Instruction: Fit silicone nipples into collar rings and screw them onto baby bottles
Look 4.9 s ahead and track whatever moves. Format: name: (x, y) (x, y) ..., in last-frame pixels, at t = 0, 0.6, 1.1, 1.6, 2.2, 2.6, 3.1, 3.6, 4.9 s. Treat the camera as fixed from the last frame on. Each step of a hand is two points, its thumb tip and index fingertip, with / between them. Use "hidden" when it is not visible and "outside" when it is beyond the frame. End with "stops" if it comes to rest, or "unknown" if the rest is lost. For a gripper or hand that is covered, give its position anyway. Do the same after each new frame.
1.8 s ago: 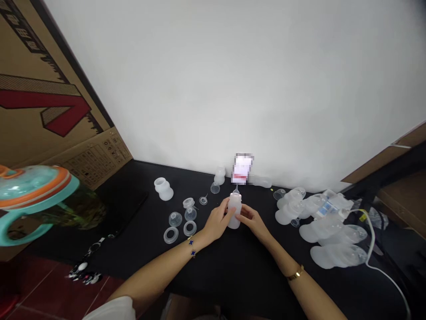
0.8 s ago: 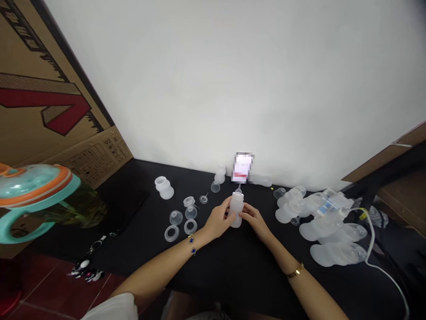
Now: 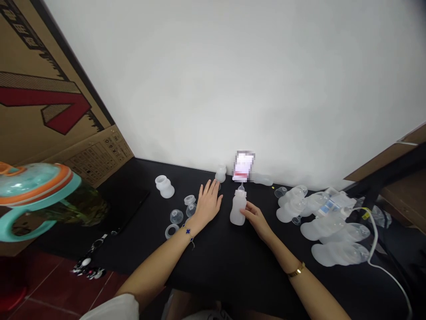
clear dome cap: (220, 191) (223, 196) (221, 186) (226, 194) (227, 193) (228, 190) (228, 195) (228, 197) hidden
left hand: (221, 195)/(222, 182) (221, 196)/(225, 189) (217, 184)/(215, 179) (225, 192)/(225, 185) (232, 200)/(225, 183) (231, 200)/(225, 181) (230, 203)/(231, 187) (228, 206)/(233, 189) (226, 208)/(237, 202)
right hand: (240, 209)/(235, 202) (240, 208)/(235, 202) (239, 210)/(234, 204) (239, 210)/(235, 203) (243, 205)/(239, 199) (245, 203)/(240, 199) stops

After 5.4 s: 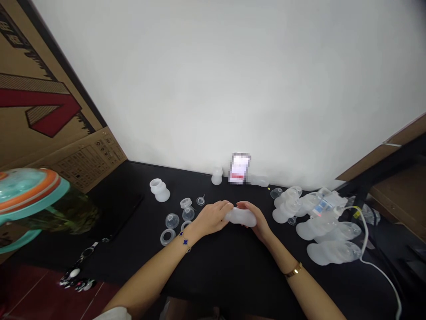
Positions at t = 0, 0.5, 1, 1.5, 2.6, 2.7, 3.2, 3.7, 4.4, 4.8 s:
left hand: (227, 217)/(234, 210) (236, 216)/(231, 205) (236, 217)/(232, 206) (235, 216)/(232, 205) (234, 217)/(232, 206) (234, 217)/(233, 207) (231, 206)/(228, 197) (232, 212)/(233, 200) (235, 218)/(235, 204) (234, 217)/(234, 204)

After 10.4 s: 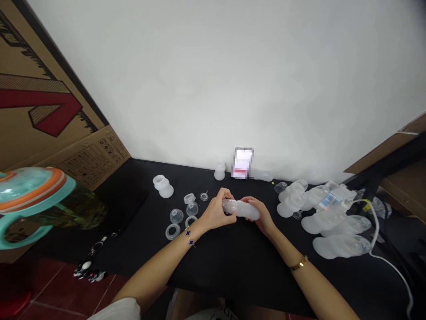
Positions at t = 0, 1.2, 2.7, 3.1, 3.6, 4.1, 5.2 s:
frosted baby bottle with nipple: (246, 210) (240, 207) (259, 212) (263, 201) (275, 190) stops
clear dome cap: (228, 205) (233, 189) (264, 211) (270, 193) (279, 183) (282, 183) (283, 181)
left hand: (234, 214)/(231, 198) (229, 200)/(232, 182) (240, 219)/(246, 203) (240, 218)/(246, 201) (241, 218)/(247, 201) (241, 218)/(247, 202) (241, 215)/(231, 218)
right hand: (248, 200)/(241, 202) (237, 214)/(233, 197) (255, 206)/(259, 203) (261, 196)/(259, 192) (270, 192)/(266, 180) (264, 193)/(272, 180) (251, 185)/(252, 171)

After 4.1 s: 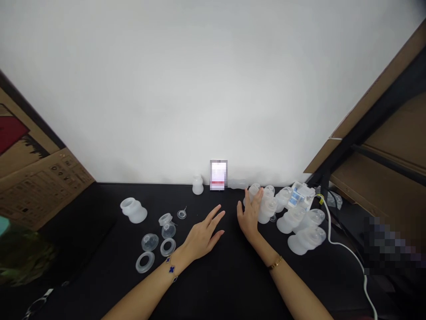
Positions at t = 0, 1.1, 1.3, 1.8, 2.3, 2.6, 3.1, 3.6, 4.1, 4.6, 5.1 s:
translucent collar ring: (165, 219) (165, 219) (165, 219) (165, 219) (176, 215) (182, 213) (193, 209) (207, 216) (209, 218) (210, 214) (211, 215)
clear silicone nipple: (182, 213) (182, 213) (182, 213) (182, 214) (183, 215) (193, 211) (210, 207) (217, 210) (221, 211) (224, 209) (225, 208)
left hand: (221, 230)/(225, 212) (220, 227)/(211, 232) (220, 226)/(211, 231) (202, 208)/(198, 217) (175, 205)/(162, 208) (179, 211)/(170, 208) (199, 208)/(197, 203) (209, 219)/(212, 210) (211, 221)/(213, 209) (215, 218)/(215, 204) (216, 219)/(216, 205)
right hand: (241, 201)/(246, 187) (230, 195)/(230, 181) (230, 194)/(230, 180) (204, 201)/(201, 194) (186, 212)/(184, 214) (198, 209)/(195, 212) (214, 209)/(214, 208) (222, 208)/(221, 209) (223, 210)/(225, 205) (230, 205)/(227, 202) (231, 205)/(227, 202)

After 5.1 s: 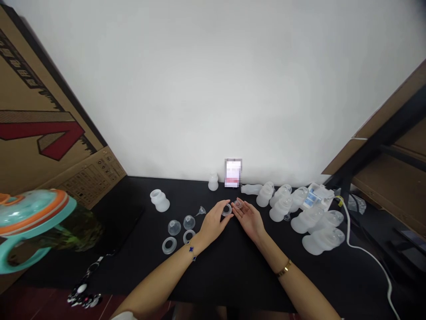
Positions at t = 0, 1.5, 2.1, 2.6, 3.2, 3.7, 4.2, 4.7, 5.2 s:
clear silicone nipple: (238, 204) (234, 215) (234, 212) (242, 206) (239, 209) (238, 204) stops
right hand: (244, 202)/(240, 199) (242, 208)/(238, 199) (237, 214)/(233, 202) (244, 206)/(240, 198) (237, 209)/(240, 197) (241, 202)/(239, 201) stops

